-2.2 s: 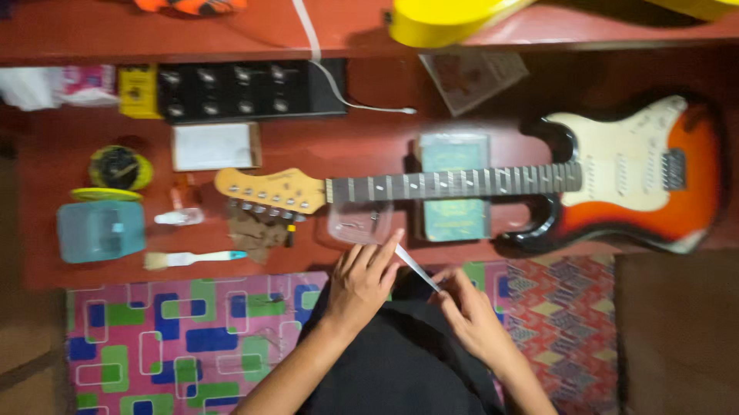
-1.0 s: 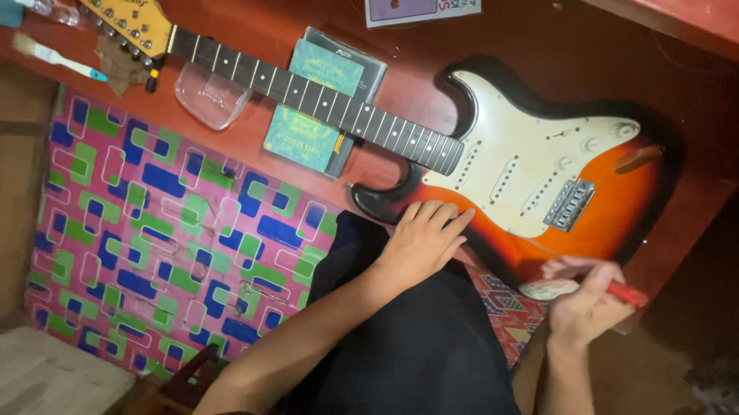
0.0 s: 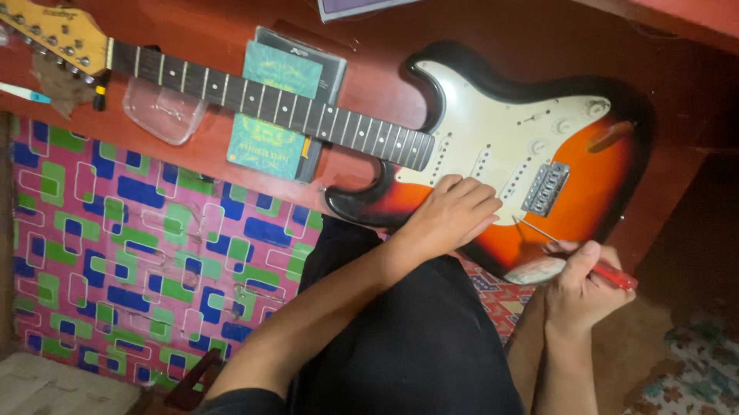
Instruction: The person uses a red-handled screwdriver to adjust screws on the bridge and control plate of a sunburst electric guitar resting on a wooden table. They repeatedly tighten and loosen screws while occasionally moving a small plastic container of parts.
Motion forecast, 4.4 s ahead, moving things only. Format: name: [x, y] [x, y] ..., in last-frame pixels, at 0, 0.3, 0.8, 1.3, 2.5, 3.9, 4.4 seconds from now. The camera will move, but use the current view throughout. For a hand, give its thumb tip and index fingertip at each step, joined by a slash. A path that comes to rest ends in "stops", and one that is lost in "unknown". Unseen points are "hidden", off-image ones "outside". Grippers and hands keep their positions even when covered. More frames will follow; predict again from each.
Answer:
red-handled screwdriver: [580, 257] [590, 258] [582, 263] [575, 265] [585, 251] [610, 262] [618, 262]
left hand: [495, 214]/[493, 209] [519, 220]/[520, 210] [520, 223]/[519, 219] [522, 220]/[521, 219] [511, 220]/[514, 218] [632, 276]/[649, 273] [631, 265]/[652, 262]
right hand: [594, 239]/[567, 247] [598, 239]/[569, 246] [592, 248]/[560, 250] [585, 247]/[556, 250] [585, 231]/[561, 240] [578, 254]/[571, 242] [581, 243]/[601, 244]

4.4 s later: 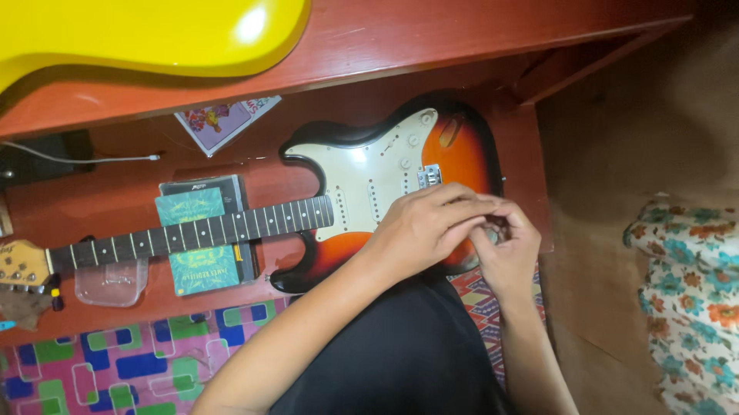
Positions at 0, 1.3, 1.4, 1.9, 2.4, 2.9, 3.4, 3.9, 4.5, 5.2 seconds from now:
red-handled screwdriver: [487, 219] [448, 210] [446, 210] [467, 215] [451, 202] [447, 212] [490, 225] [547, 186] [500, 249] [271, 303]
left hand: [480, 219]/[494, 210] [455, 221]/[458, 211] [459, 222]/[446, 206] [476, 239]/[479, 203] [466, 209]/[479, 189] [470, 213]/[450, 209] [429, 224]/[430, 219] [432, 219]/[429, 216] [264, 283]/[265, 274] [114, 309]/[120, 284]
right hand: [467, 217]/[480, 211] [450, 218]/[477, 197] [439, 226]/[457, 208] [443, 212]/[456, 205] [455, 215]/[462, 174] [439, 234]/[433, 197] [489, 229]/[497, 203] [544, 188]/[555, 162] [526, 235]/[517, 237] [282, 303]/[294, 286]

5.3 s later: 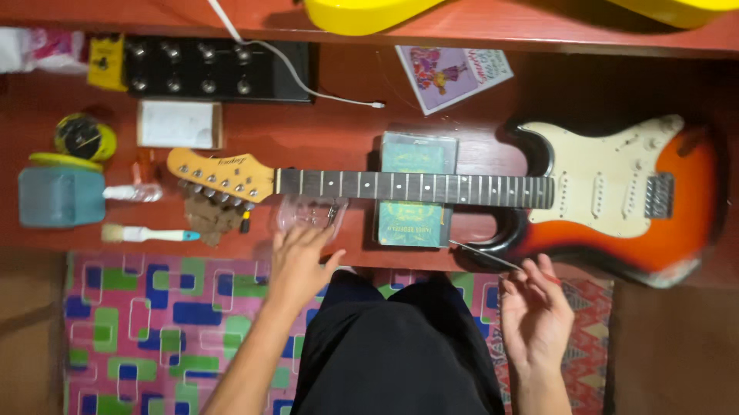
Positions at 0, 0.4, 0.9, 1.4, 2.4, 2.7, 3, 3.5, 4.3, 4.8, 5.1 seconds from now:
red-handled screwdriver: [514, 266] [598, 289] outside outside outside outside outside outside outside outside outside
sunburst electric guitar: [550, 193] [550, 193] [550, 193] [550, 193] [550, 193] [550, 193] [543, 187] [535, 188] [538, 205] [532, 205] [532, 205]
left hand: [335, 248]/[334, 225] [390, 241]/[376, 241] [632, 225]/[633, 201] [641, 215]/[641, 193] [650, 240]/[659, 186] [657, 269]/[663, 211] [651, 191]/[620, 132] [637, 188]/[606, 131] [635, 212]/[614, 155] [632, 213]/[607, 156] [630, 214]/[606, 157]
right hand: [535, 272]/[542, 258] [633, 294]/[613, 289] outside outside outside outside outside outside outside outside outside

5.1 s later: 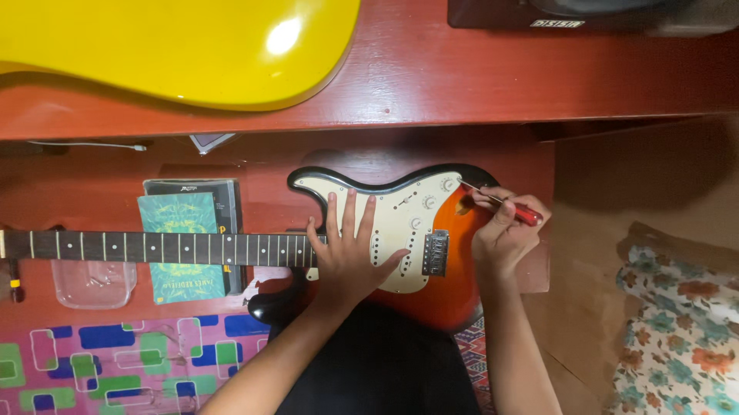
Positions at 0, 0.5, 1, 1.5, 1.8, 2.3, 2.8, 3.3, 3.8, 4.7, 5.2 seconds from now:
red-handled screwdriver: [506, 205] [510, 199] [506, 199] [505, 200] [505, 200] [504, 201] [503, 199] [501, 199] [502, 189] [514, 183] [510, 172]
left hand: [408, 252]/[374, 199] [408, 251]/[373, 199] [408, 253]/[373, 198] [408, 252]/[372, 198] [408, 253]/[373, 198] [408, 255]/[372, 199] [408, 254]/[372, 199] [407, 254]/[372, 199] [406, 254]/[371, 201] [539, 187]/[550, 169] [529, 182]/[543, 167]
right hand: [513, 201]/[513, 199] [516, 194]/[517, 192] [513, 193]/[515, 192] [511, 192]/[514, 192] [513, 195]/[514, 195] [506, 194]/[509, 194] [509, 192]/[511, 191] [507, 193]/[508, 193] [504, 177]/[505, 183] [496, 177]/[507, 166] [489, 178]/[501, 159]

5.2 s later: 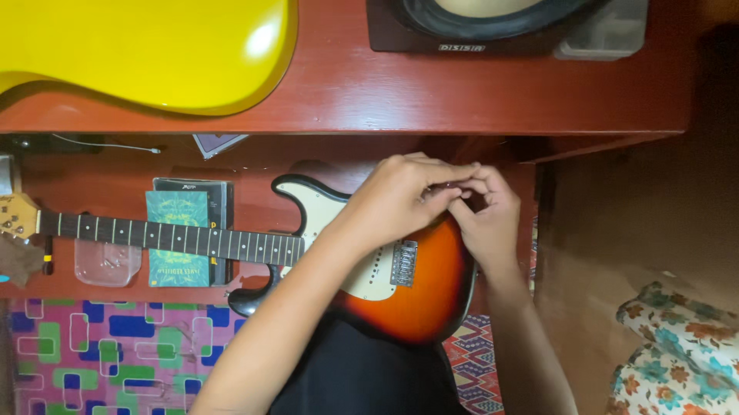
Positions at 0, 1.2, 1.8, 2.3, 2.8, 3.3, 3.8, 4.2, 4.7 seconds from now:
red-handled screwdriver: [455, 186] [468, 180] [435, 195] [463, 216] [494, 279] [500, 253] [501, 247] [478, 251] [323, 244]
left hand: [459, 193]/[473, 179] [477, 193]/[487, 172] [431, 206]/[429, 191] [417, 179]/[437, 180] [426, 187]/[426, 195] [425, 193]/[426, 195] [450, 204]/[431, 182] [216, 273]/[220, 278] [108, 272]/[110, 268]
right hand: [446, 192]/[457, 174] [464, 194]/[469, 180] [432, 211]/[451, 183] [462, 226]/[480, 207] [499, 293]/[508, 304] [504, 260]/[522, 250] [509, 252]/[522, 241] [497, 250]/[496, 246] [327, 241]/[329, 233]

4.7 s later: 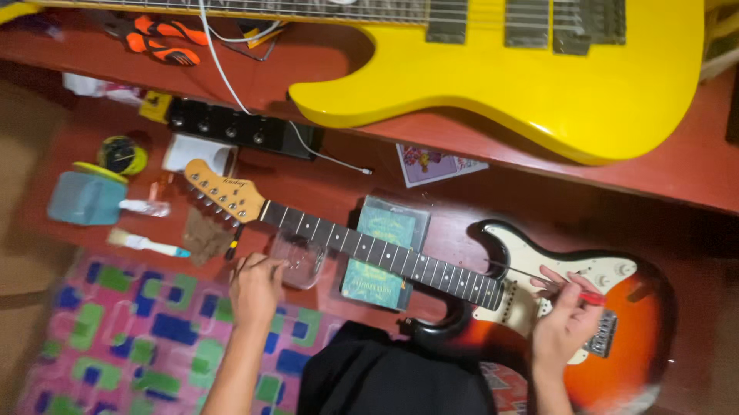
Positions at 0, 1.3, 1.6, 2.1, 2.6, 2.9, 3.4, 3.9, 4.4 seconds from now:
red-handled screwdriver: [562, 287] [519, 242] [518, 241] [516, 236] [516, 219] [516, 210] stops
left hand: [283, 267]/[285, 264] [281, 278]/[278, 274] [273, 280]/[268, 274] [296, 272]/[292, 269] [502, 221]/[516, 226] [523, 219]/[513, 211] [529, 214]/[523, 202] [530, 214]/[541, 195] [542, 225]/[536, 207]
right hand: [573, 285]/[570, 278] [518, 235]/[515, 237] [516, 234]/[515, 235] [512, 229]/[512, 231] [505, 224]/[503, 212] [503, 222]/[512, 218] [500, 217]/[508, 212] [503, 226]/[517, 199] [500, 226]/[510, 214]

